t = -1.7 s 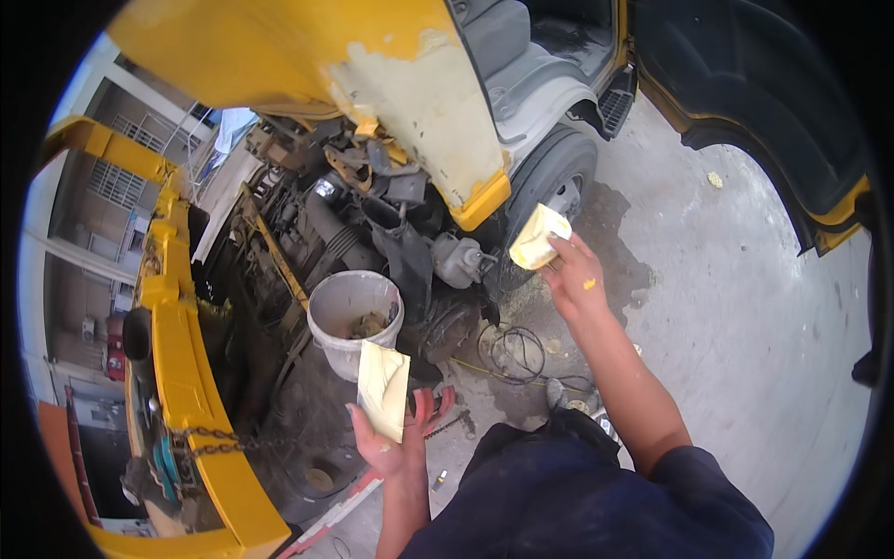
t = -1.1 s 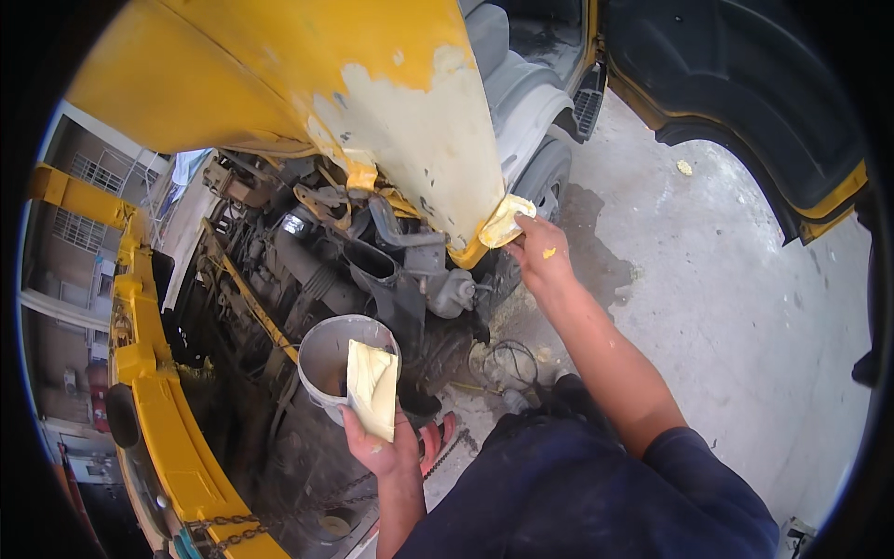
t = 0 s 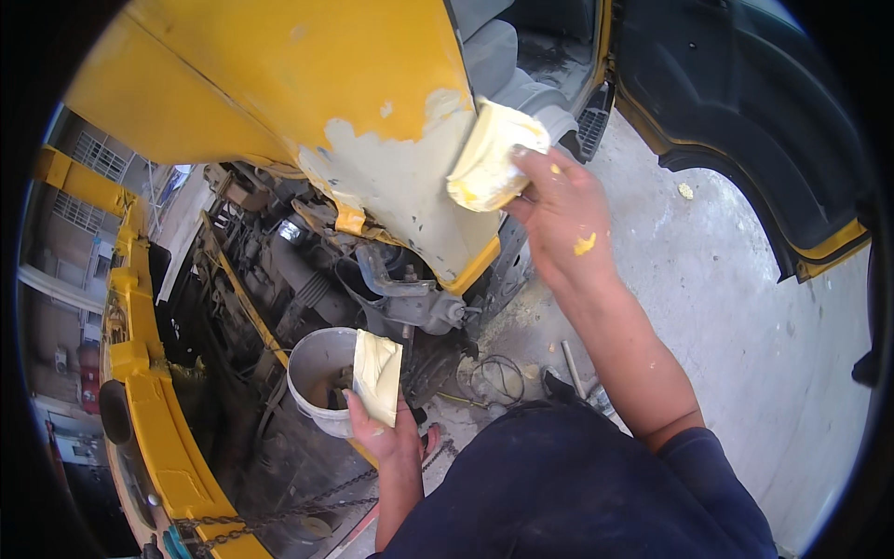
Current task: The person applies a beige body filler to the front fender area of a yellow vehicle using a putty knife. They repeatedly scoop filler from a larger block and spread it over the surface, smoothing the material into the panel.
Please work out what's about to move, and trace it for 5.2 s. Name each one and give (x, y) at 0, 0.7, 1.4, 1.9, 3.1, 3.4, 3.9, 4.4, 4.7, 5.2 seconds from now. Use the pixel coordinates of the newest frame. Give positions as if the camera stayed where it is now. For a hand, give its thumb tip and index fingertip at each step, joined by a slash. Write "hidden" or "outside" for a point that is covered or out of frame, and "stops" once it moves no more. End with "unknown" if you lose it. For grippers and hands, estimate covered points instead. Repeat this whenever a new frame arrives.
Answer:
yellow plastic filler spreader: (496, 155) (489, 245) (461, 108) (538, 270) (466, 116) (464, 145) (465, 106) (479, 205) (489, 241) (470, 186)
wide putty knife loaded with beige filler: (377, 376) (375, 396) (389, 382) (401, 384) (407, 402) (412, 406) (416, 400) (415, 403) stops
left hand: (343, 391)/(358, 364) (345, 412)/(356, 383) (358, 401)/(372, 372) (361, 407)/(378, 371) (375, 425)/(389, 394) (382, 429)/(396, 398) (383, 423)/(397, 390) (384, 425)/(399, 397) stops
right hand: (516, 149)/(497, 151) (496, 240)/(487, 237) (476, 86)/(458, 97) (557, 285)/(547, 262) (505, 143)/(456, 126) (499, 170)/(452, 161) (504, 132)/(454, 112) (505, 224)/(467, 219) (506, 259)/(479, 255) (500, 214)/(459, 199)

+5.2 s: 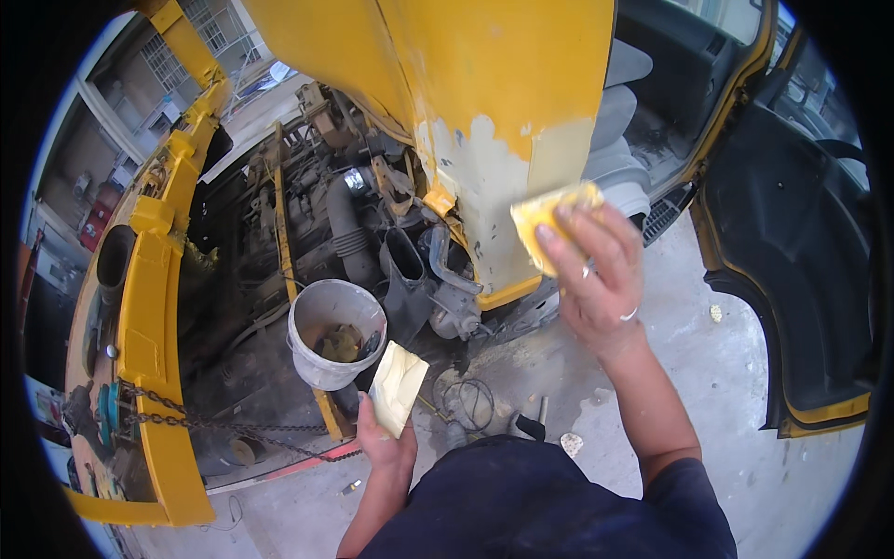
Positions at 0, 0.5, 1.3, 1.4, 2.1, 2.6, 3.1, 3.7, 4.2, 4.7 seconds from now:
yellow plastic filler spreader: (555, 224) (535, 225) (512, 337) (502, 362) (542, 298) (534, 185) (517, 272) (527, 315) (506, 295) (516, 304)
wide putty knife loaded with beige filler: (397, 387) (390, 385) (419, 374) (429, 375) (405, 361) (399, 362) (397, 355) (393, 364) stops
left hand: (357, 394)/(383, 376) (355, 391)/(380, 372) (371, 378)/(406, 358) (382, 377)/(416, 358) (363, 370)/(394, 349) (360, 372)/(386, 353) (356, 361)/(382, 340) (355, 371)/(379, 353) stops
right hand: (565, 258)/(543, 230) (545, 251)/(511, 228) (527, 360)/(508, 340) (519, 381)/(494, 363) (560, 324)/(534, 302) (547, 215)/(504, 184) (517, 301)/(493, 286) (530, 330)/(533, 307) (510, 294)/(506, 287) (530, 308)/(527, 297)

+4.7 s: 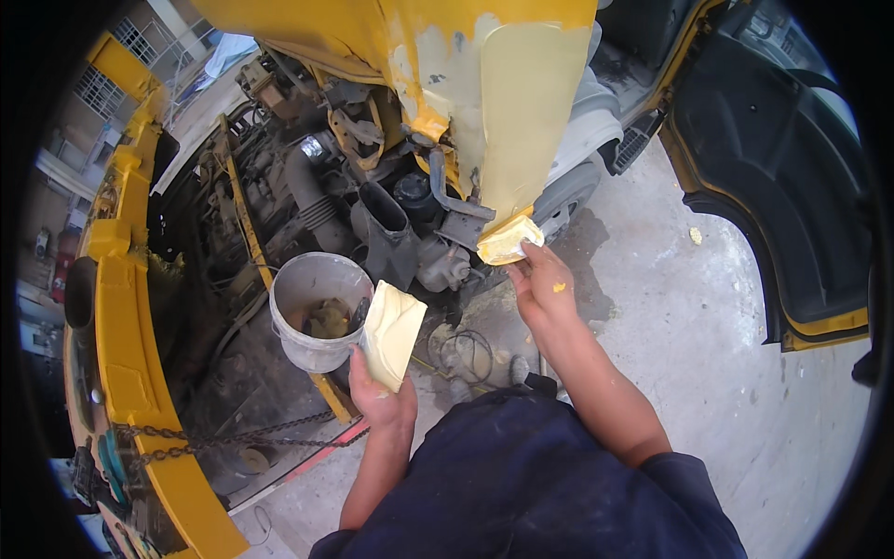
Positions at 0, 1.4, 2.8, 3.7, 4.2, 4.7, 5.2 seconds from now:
yellow plastic filler spreader: (510, 240) (537, 134) (535, 193) (616, 122) (555, 85) (533, 58) (526, 163)
wide putty knife loaded with beige filler: (391, 334) (392, 333) (391, 347) (399, 341) (443, 351) (438, 354) (417, 362)
left hand: (349, 347)/(373, 322) (350, 346)/(376, 320) (352, 360)/(375, 332) (357, 354)/(383, 327) (376, 351)/(424, 325) (378, 346)/(427, 326) (356, 358)/(405, 334)
right hand: (525, 241)/(519, 232) (562, 127)/(546, 124) (549, 190)/(545, 183) (642, 120)/(632, 98) (592, 123)/(565, 79) (557, 116)/(495, 86) (539, 218)/(518, 207)

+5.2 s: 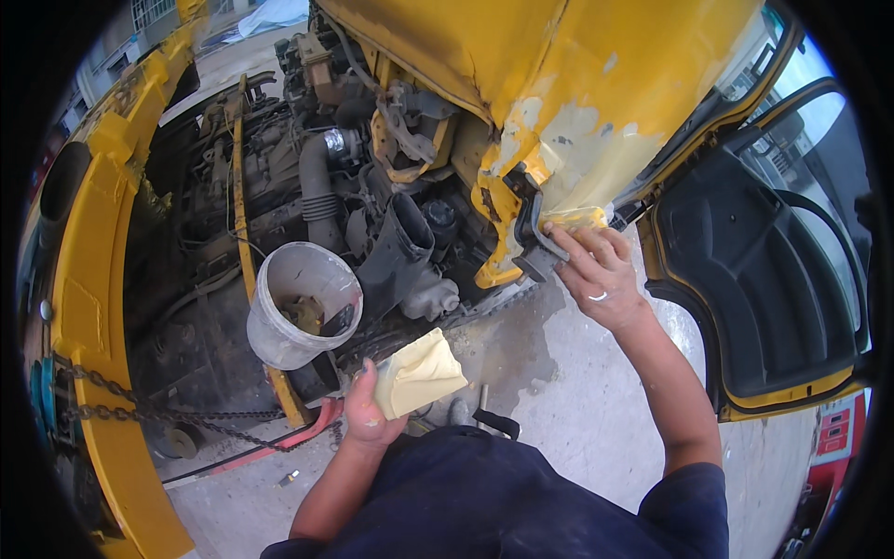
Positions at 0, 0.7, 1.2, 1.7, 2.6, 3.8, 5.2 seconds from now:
yellow plastic filler spreader: (573, 224) (508, 266) (495, 302) (532, 350) (510, 372) (580, 110) (570, 113)
wide putty knife loaded with beige filler: (419, 375) (398, 391) (394, 385) (469, 364) (452, 327) (385, 313) (374, 318)
left hand: (359, 358)/(409, 346) (335, 376)/(383, 362) (341, 378)/(382, 361) (424, 355)/(463, 342) (404, 310)/(442, 312) (343, 305)/(375, 297) (330, 309)/(362, 297)
right hand: (569, 270)/(557, 256) (518, 298)/(500, 275) (508, 325)/(502, 300) (538, 371)/(540, 346) (533, 392)/(527, 373) (586, 153)/(556, 124) (584, 152)/(553, 128)

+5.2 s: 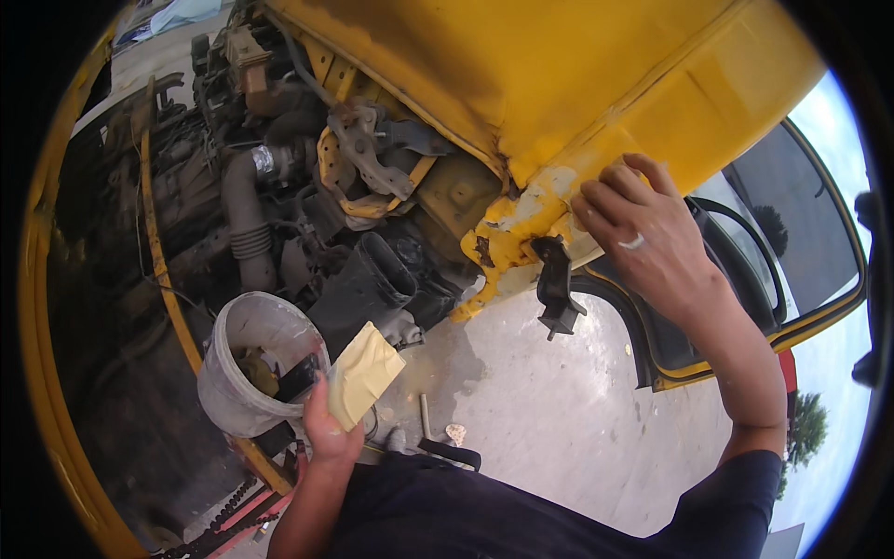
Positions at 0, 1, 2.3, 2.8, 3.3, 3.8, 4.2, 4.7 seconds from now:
yellow plastic filler spreader: (603, 191) (615, 216) (617, 184) (617, 234) (648, 201) (652, 199) (611, 268) (603, 261)
wide putty knife loaded with beige filler: (363, 375) (365, 375) (376, 370) (375, 371) (377, 372) (369, 369) (375, 374) (383, 376)
left hand: (313, 374)/(342, 353) (313, 372)/(342, 349) (323, 365)/(353, 344) (326, 364)/(358, 347) (327, 365)/(358, 346) (322, 363)/(352, 344) (329, 367)/(360, 352) (337, 369)/(367, 354)
right hand: (610, 228)/(587, 203) (616, 260)/(596, 232) (604, 234)/(584, 205) (618, 279)/(601, 253) (643, 249)/(620, 208) (648, 236)/(638, 194) (618, 294)/(607, 255) (599, 295)/(592, 253)

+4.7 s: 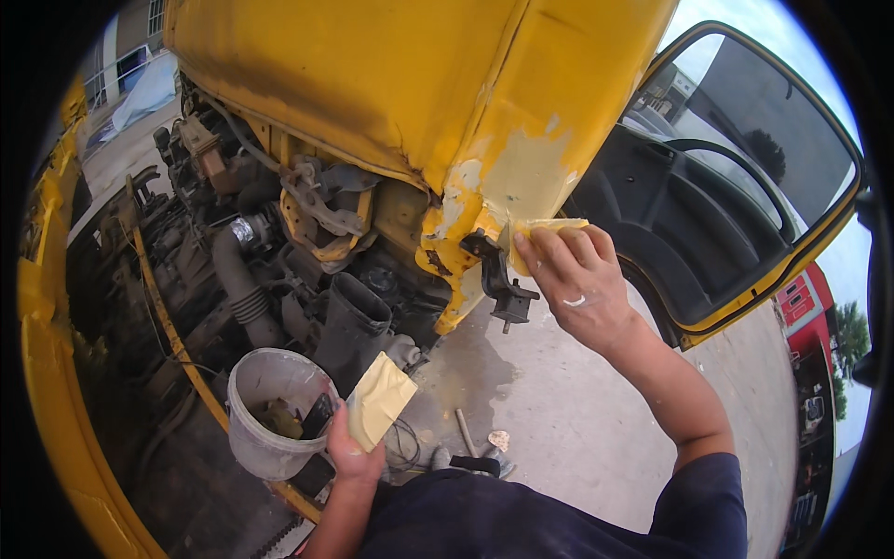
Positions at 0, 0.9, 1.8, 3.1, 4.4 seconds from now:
yellow plastic filler spreader: (542, 238) (559, 207) (577, 178) (525, 370) (460, 383)
wide putty knife loaded with beige filler: (380, 400) (399, 403) (416, 409) (463, 402) (352, 362)
left hand: (335, 401)/(361, 382) (355, 407)/(380, 386) (371, 414)/(399, 390) (427, 404)/(451, 383) (310, 375)/(333, 352)
right hand: (551, 273)/(525, 234) (573, 233)/(550, 211) (584, 208)/(572, 180) (532, 386)/(524, 361) (476, 378)/(467, 368)

